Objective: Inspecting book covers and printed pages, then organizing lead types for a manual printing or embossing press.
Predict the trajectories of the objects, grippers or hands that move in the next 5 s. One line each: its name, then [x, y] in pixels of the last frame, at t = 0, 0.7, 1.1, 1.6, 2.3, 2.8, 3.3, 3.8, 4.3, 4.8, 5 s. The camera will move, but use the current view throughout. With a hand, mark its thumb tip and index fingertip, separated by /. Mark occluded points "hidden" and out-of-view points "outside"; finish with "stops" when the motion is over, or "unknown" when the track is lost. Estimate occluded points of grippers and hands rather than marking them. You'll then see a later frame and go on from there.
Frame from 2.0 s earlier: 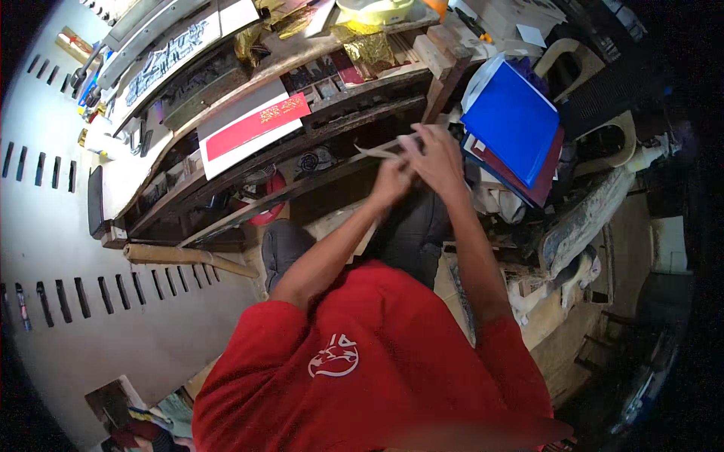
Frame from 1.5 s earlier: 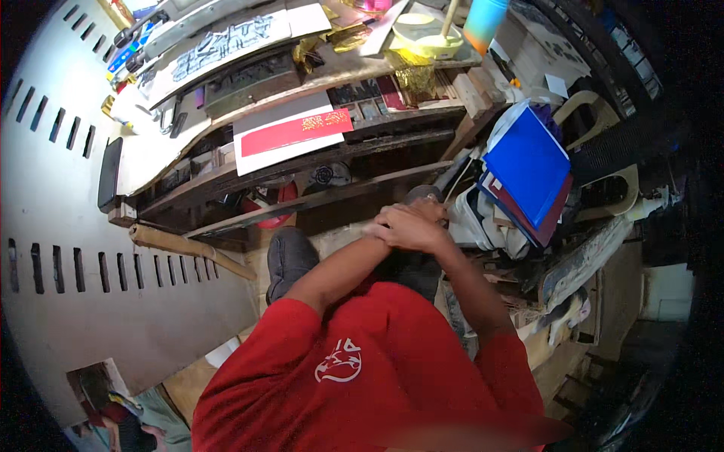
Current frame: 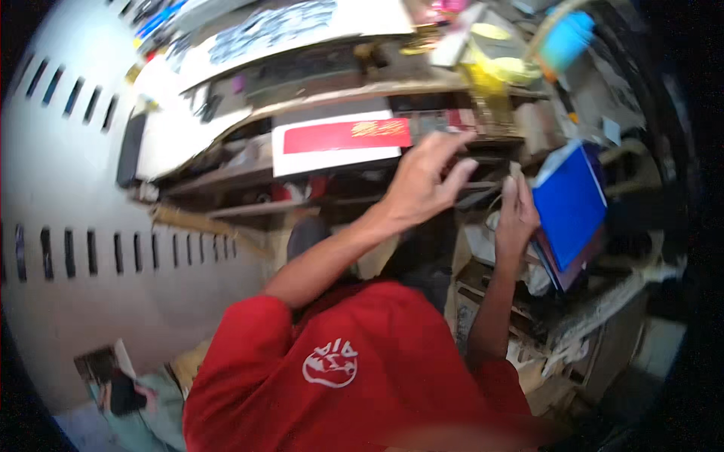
white power cord: [515, 171] [510, 94] [511, 94] [527, 101] [524, 86] hidden hidden hidden hidden hidden hidden
left hand: [472, 164]/[471, 134] [505, 85]/[509, 56] [504, 83]/[504, 61] [514, 85]/[512, 56] [292, 375]/[292, 365] [294, 374]/[298, 359] [220, 139]/[206, 110] [233, 101]/[211, 73] [239, 105]/[208, 74] [246, 97]/[206, 71] [238, 97]/[206, 73]
right hand: [509, 180]/[516, 167] [524, 102]/[526, 99] [521, 93]/[523, 94] [544, 110]/[555, 102] [436, 229]/[440, 226] [438, 240]/[445, 232] [428, 61]/[427, 47] [385, 36]/[388, 9] [392, 38]/[393, 16] [379, 43]/[384, 15] [380, 43]/[382, 10]

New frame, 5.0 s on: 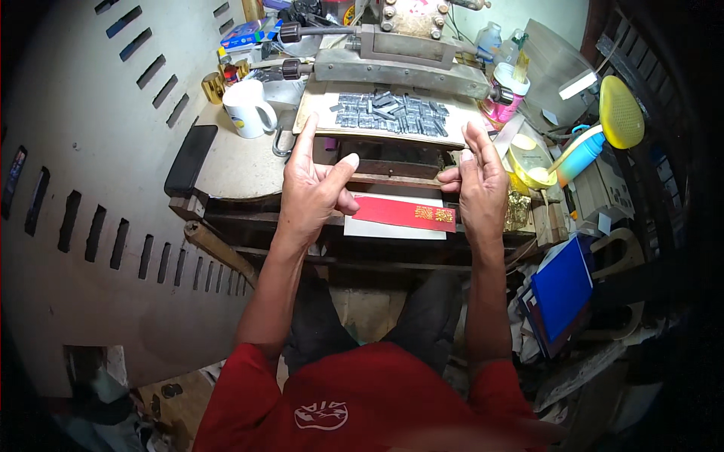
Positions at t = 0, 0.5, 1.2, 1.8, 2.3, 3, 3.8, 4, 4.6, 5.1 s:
small lead type piece: hidden hidden hidden hidden hidden [440, 129] [445, 118] [431, 192] [398, 204] [377, 218]
left hand: [354, 161]/[313, 122] [350, 169]/[314, 123] [341, 169]/[312, 127] [332, 187]/[314, 149] [345, 194]/[330, 154] [364, 203]/[354, 167] [387, 195]/[391, 161] [406, 210]/[429, 195] [387, 213]/[396, 197] [371, 225]/[376, 209]
right hand: [467, 154]/[471, 125] [473, 155]/[474, 126] [439, 141]/[440, 122] [438, 143]/[439, 127] [442, 143]/[440, 127] [445, 144]/[442, 128] [448, 136]/[448, 119] [439, 203]/[436, 186] [436, 146]/[439, 125] [430, 141]/[437, 124]

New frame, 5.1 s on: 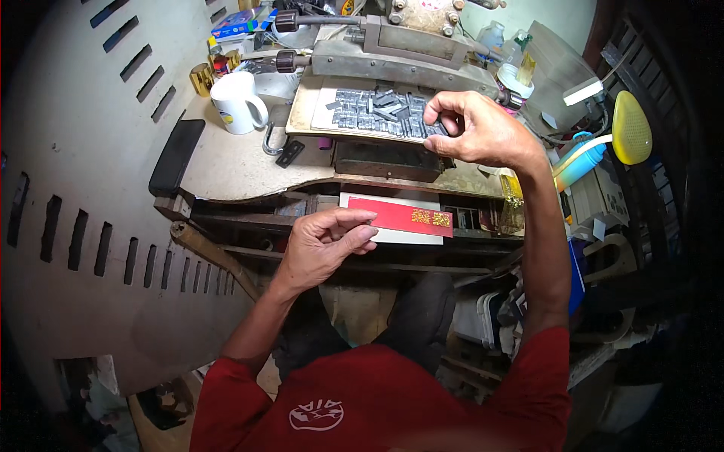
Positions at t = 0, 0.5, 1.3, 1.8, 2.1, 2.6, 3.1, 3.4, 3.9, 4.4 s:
small lead type piece: hidden hidden [431, 130] [395, 217] [383, 230] [377, 238] hidden hidden hidden hidden
left hand: [368, 232]/[374, 215] [362, 233]/[365, 225] [364, 221]/[366, 207] [377, 237]/[387, 218] [362, 246]/[378, 230] [362, 255]/[378, 237] [343, 240]/[350, 225] [337, 238]/[339, 225] [328, 238]/[332, 226] [331, 236]/[335, 224]
right hand: [434, 144]/[440, 126] [436, 147]/[439, 127] [436, 143]/[440, 125] [401, 220]/[399, 214] [392, 231]/[384, 212] [384, 244]/[379, 216] [389, 184]/[391, 174] [381, 149]/[384, 140] [375, 143]/[377, 132] [358, 135]/[364, 117]

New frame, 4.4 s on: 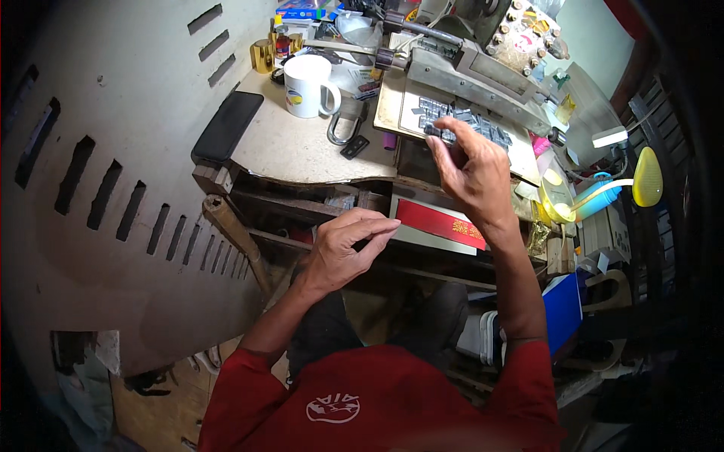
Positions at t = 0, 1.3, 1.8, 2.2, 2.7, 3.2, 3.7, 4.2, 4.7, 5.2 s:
red strip with gold lettering: [441, 224] [441, 224] [441, 224] [441, 224] [441, 224] [441, 224] [441, 224] [441, 224] [444, 224] [426, 235]
small lead type piece: hidden [428, 126] [448, 123] [423, 235] [426, 242] [417, 239] [414, 239] [413, 239] hidden hidden
left hand: [389, 232]/[397, 221] [385, 230]/[392, 219] [387, 215]/[391, 199] [407, 240]/[418, 219] [414, 250]/[424, 231] [407, 239]/[408, 213] [406, 239]/[408, 215] [399, 240]/[403, 218] [397, 257]/[382, 215] [396, 261]/[379, 214]
right hand: [437, 143]/[444, 128] [434, 137]/[442, 124] [444, 144]/[451, 131] [427, 243]/[427, 227] [427, 249]/[419, 240] [431, 240]/[419, 238] [429, 237]/[417, 238] [428, 247]/[423, 247] [485, 241]/[481, 248] [468, 242]/[470, 240]

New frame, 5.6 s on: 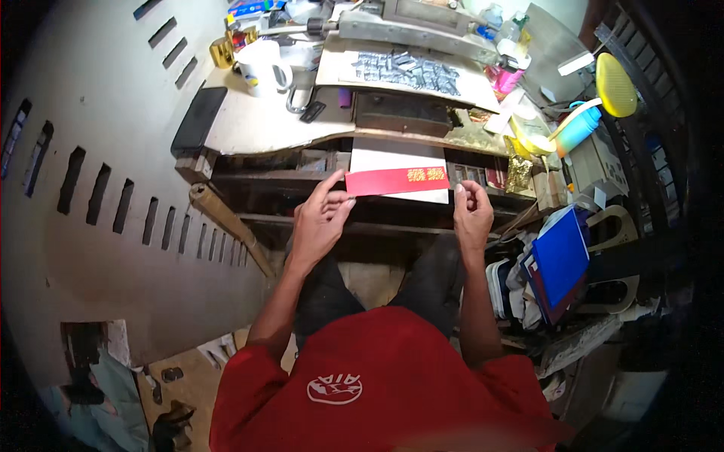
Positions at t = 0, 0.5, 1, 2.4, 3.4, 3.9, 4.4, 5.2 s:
cardboard sheet with rows of lead type: [407, 66] [407, 66] [407, 66] [407, 66] [407, 66] [407, 71] [412, 72] [417, 111]
left hand: [355, 204]/[342, 172] [361, 231]/[370, 196] [302, 197]/[287, 164] [367, 104]/[334, 74] [367, 110]/[335, 73] [369, 130]/[335, 91] [328, 93]/[333, 90] [343, 105]/[363, 94]
right hand: [457, 187]/[458, 186] [382, 213]/[379, 209] [311, 174]/[312, 172] [483, 102]/[484, 96] [476, 100]/[480, 99] [479, 109]/[485, 111] [481, 114]/[481, 111] [497, 135]/[476, 124]

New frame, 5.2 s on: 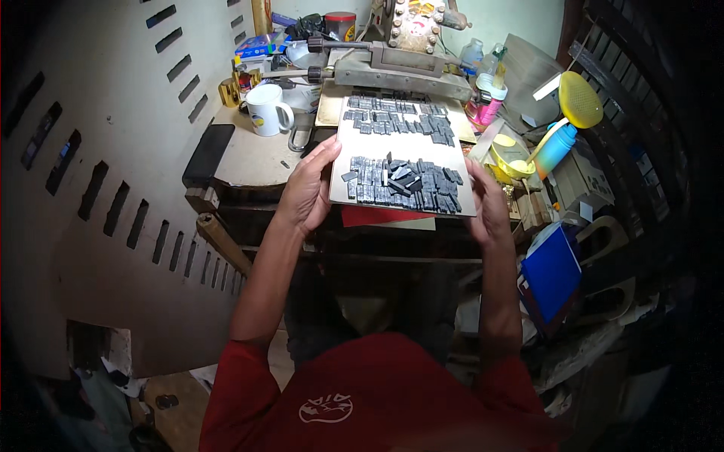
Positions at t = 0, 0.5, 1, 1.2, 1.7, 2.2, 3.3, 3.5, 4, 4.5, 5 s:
cardboard sheet with rows of lead type: [402, 147] [414, 187] [494, 276] [535, 320] [575, 356] [583, 349] [565, 354] [566, 354] [572, 360] stops
left hand: [337, 143]/[354, 134] [356, 201]/[358, 159] [424, 277]/[433, 221] [470, 306]/[490, 261] [539, 338]/[554, 325] [558, 333]/[566, 325] [498, 291]/[499, 281] [497, 292]/[497, 283] [488, 295]/[490, 283] [366, 273]/[365, 250] [282, 207]/[278, 215]
right hand: [474, 163]/[455, 155] [485, 204]/[462, 177] [532, 301]/[532, 271] [545, 350]/[552, 326] [555, 392]/[561, 383] [560, 391]/[565, 385] [582, 338]/[589, 340] [585, 337]/[590, 343] [602, 344]/[608, 335] [479, 269]/[479, 265] [427, 236]/[427, 223]

